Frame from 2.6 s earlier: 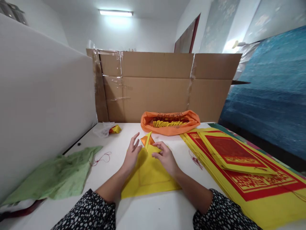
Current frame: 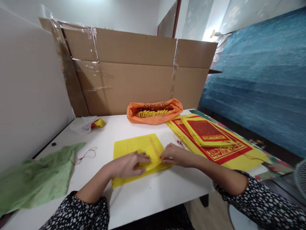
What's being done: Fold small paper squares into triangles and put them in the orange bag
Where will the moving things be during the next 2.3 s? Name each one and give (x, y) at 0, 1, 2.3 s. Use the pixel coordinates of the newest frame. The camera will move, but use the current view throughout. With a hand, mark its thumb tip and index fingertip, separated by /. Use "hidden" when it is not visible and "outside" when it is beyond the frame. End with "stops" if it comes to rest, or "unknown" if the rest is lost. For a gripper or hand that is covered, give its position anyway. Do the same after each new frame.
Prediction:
yellow paper sheet with red-orange center: (147, 155) (144, 148) (144, 147)
left hand: (143, 172)/(153, 161) (142, 153)/(143, 145) (141, 153)/(142, 145)

